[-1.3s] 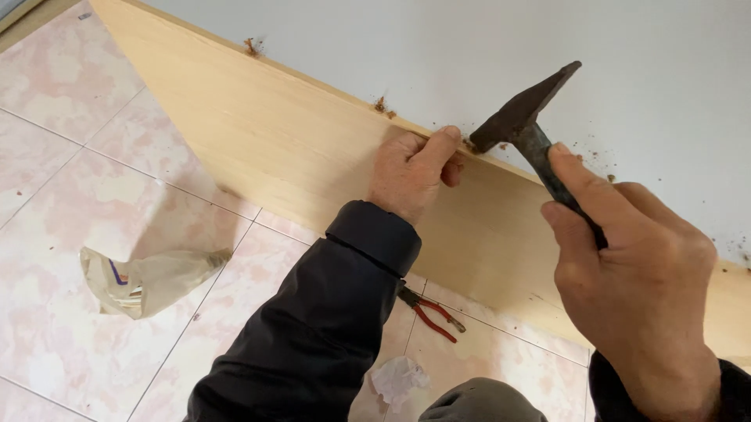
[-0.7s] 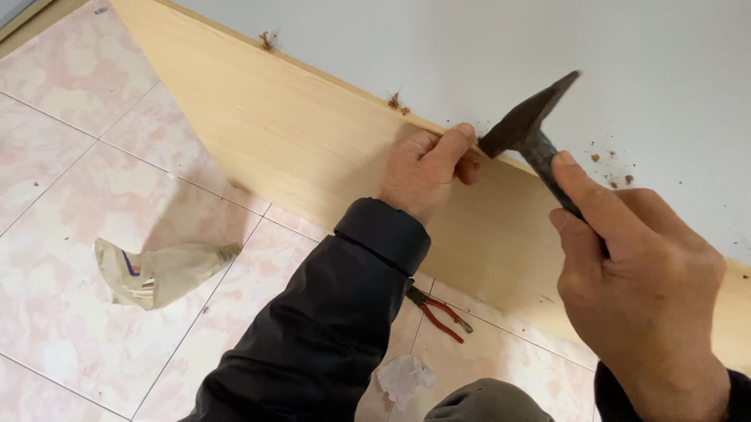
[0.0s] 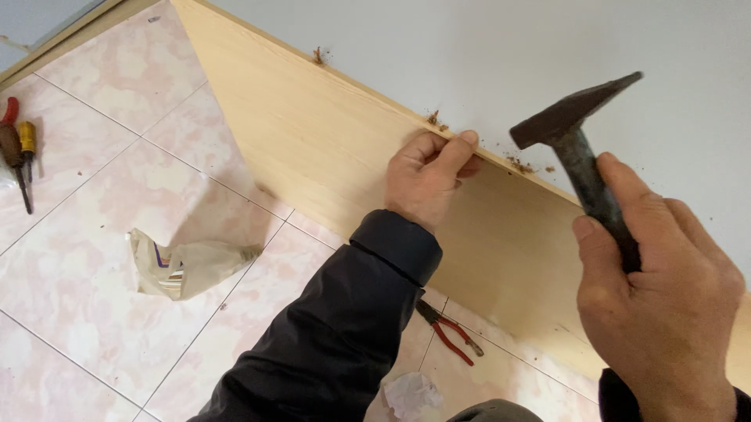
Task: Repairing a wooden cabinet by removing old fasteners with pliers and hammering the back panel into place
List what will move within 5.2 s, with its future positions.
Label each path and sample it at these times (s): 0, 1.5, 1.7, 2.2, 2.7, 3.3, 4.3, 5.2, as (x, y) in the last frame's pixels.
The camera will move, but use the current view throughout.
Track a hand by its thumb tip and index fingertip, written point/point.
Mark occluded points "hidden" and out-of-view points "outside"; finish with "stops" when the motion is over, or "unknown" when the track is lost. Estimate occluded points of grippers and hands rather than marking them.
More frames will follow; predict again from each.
metal hammer with dark handle: (575, 152) (540, 107) (529, 95) (529, 101) (515, 108) (508, 91) (533, 80) (481, 118)
left hand: (470, 138)/(466, 155) (419, 109)/(422, 136) (419, 108)/(425, 131) (418, 109)/(420, 134) (414, 105)/(418, 131) (409, 104)/(413, 125) (406, 105)/(405, 141) (410, 102)/(419, 122)
right hand: (599, 227)/(616, 166) (561, 186)/(574, 119) (569, 166)/(573, 104) (553, 168)/(570, 108) (538, 177)/(548, 115) (537, 161)/(540, 96) (556, 161)/(571, 95) (513, 175)/(509, 125)

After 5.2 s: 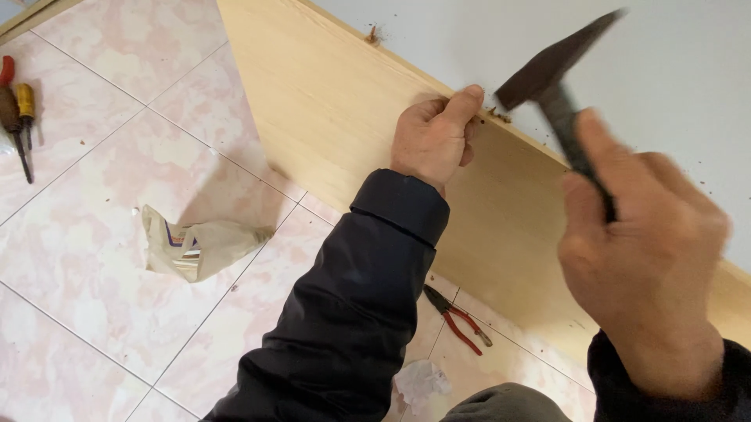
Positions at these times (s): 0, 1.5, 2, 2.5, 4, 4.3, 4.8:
metal hammer with dark handle: (559, 110) (553, 123) (640, 176) (608, 200) (467, 103) (477, 99) (451, 91)
left hand: (472, 89)/(477, 111) (460, 86)/(463, 110) (468, 88)/(479, 122) (484, 96)/(489, 134) (378, 65)/(377, 95) (374, 57)/(369, 88) (378, 60)/(374, 90)
right hand: (586, 174)/(592, 120) (591, 187)/(584, 131) (612, 254)/(631, 217) (603, 283)/(582, 241) (449, 173)/(485, 121) (449, 175)/(491, 124) (443, 167)/(466, 115)

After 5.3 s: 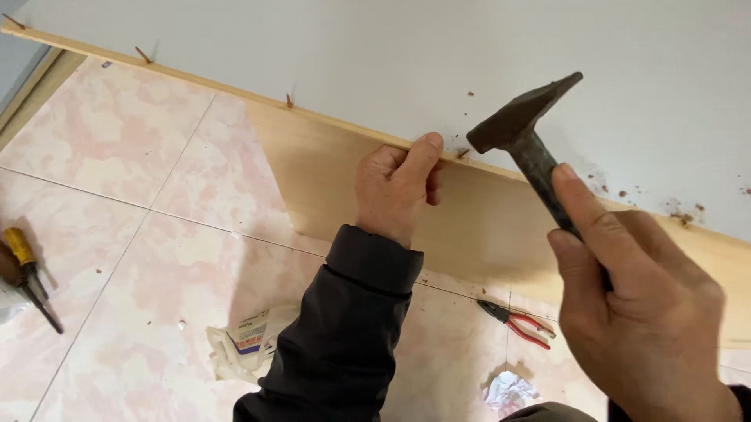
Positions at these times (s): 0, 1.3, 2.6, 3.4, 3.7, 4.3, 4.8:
metal hammer with dark handle: (534, 158) (607, 140) (530, 162) (516, 162) (573, 143) (578, 134) (526, 157)
right hand: (568, 237)/(569, 180) (610, 247)/(648, 173) (560, 243)/(563, 197) (552, 239)/(551, 182) (589, 233)/(616, 162) (587, 226)/(613, 145) (564, 238)/(564, 177)

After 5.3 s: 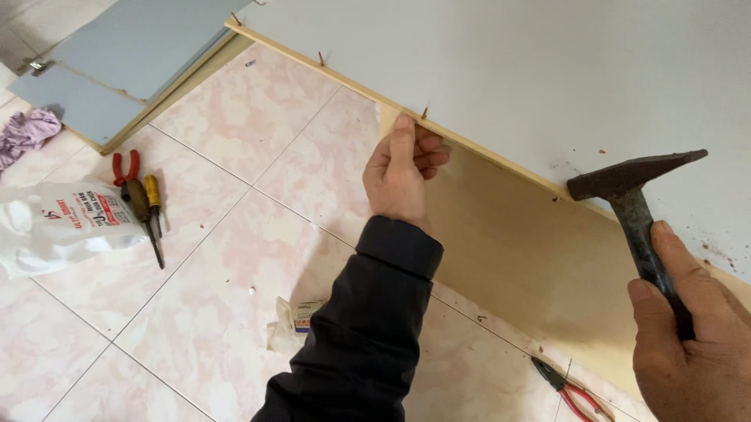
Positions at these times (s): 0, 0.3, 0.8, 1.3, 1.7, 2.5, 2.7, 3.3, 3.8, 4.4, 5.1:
metal hammer with dark handle: (634, 215) (645, 219) (600, 335) (598, 353) (583, 345) (497, 166) (476, 149) (491, 132) (489, 146) (496, 139) (518, 132)
left hand: (400, 120)/(427, 138) (413, 106)/(421, 118) (433, 100)/(441, 107) (411, 74)/(412, 99) (421, 91)/(422, 104) (412, 118)/(416, 139) (412, 122)/(417, 145) (411, 123)/(414, 151) (414, 129)/(415, 153) (408, 126)/(410, 152) (403, 126)/(409, 151)
right hand: (652, 294)/(673, 239) (665, 294)/(682, 241) (628, 398)/(637, 351) (623, 416)/(628, 369) (592, 402)/(603, 354) (493, 235)/(516, 189) (479, 212)/(494, 167) (498, 193)/(519, 147) (500, 210)/(517, 169) (498, 214)/(527, 163) (507, 202)/(539, 150)

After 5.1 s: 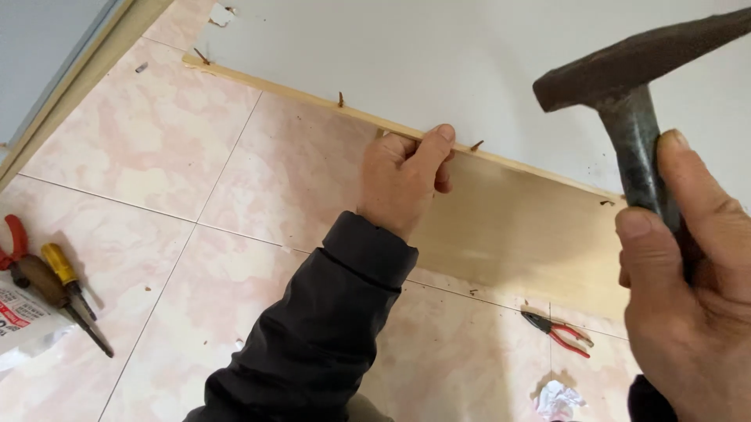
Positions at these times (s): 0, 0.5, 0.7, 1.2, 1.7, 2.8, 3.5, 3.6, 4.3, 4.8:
metal hammer with dark handle: (634, 131) (629, 119) (613, 125) (588, 133) (570, 147) (589, 238) (509, 271) (527, 261) (581, 218) (505, 104)
left hand: (444, 132)/(451, 160) (437, 129)/(442, 157) (440, 127)/(443, 158) (444, 124)/(449, 157) (441, 124)/(449, 151) (473, 161)/(471, 155) (486, 163)/(488, 155) (497, 163)/(498, 154) (381, 72)/(388, 99) (360, 78)/(375, 103)
right hand: (634, 219)/(674, 153) (626, 212)/(674, 140) (620, 212)/(656, 140) (604, 215)/(624, 144) (581, 224)/(604, 166) (615, 301)/(621, 242) (547, 319)/(530, 277) (558, 313)/(546, 269) (607, 292)/(613, 229) (543, 182)/(548, 118)

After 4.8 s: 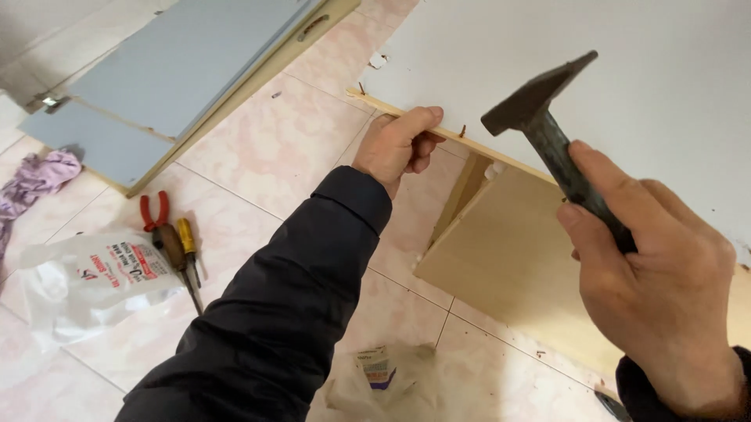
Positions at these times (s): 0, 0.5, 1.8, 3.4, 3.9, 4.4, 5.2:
metal hammer with dark handle: (548, 141) (494, 116) (558, 159) outside stops
grey cabinet back panel with wood trim: (610, 88) (601, 90) (589, 77) hidden (676, 101) (685, 107) (707, 164)
left hand: (431, 111)/(440, 132) (425, 123)/(420, 155) (433, 131)/(430, 155) unknown
right hand: (575, 211)/(583, 155) (539, 184)/(539, 128) (566, 245)/(589, 173) outside outside outside outside

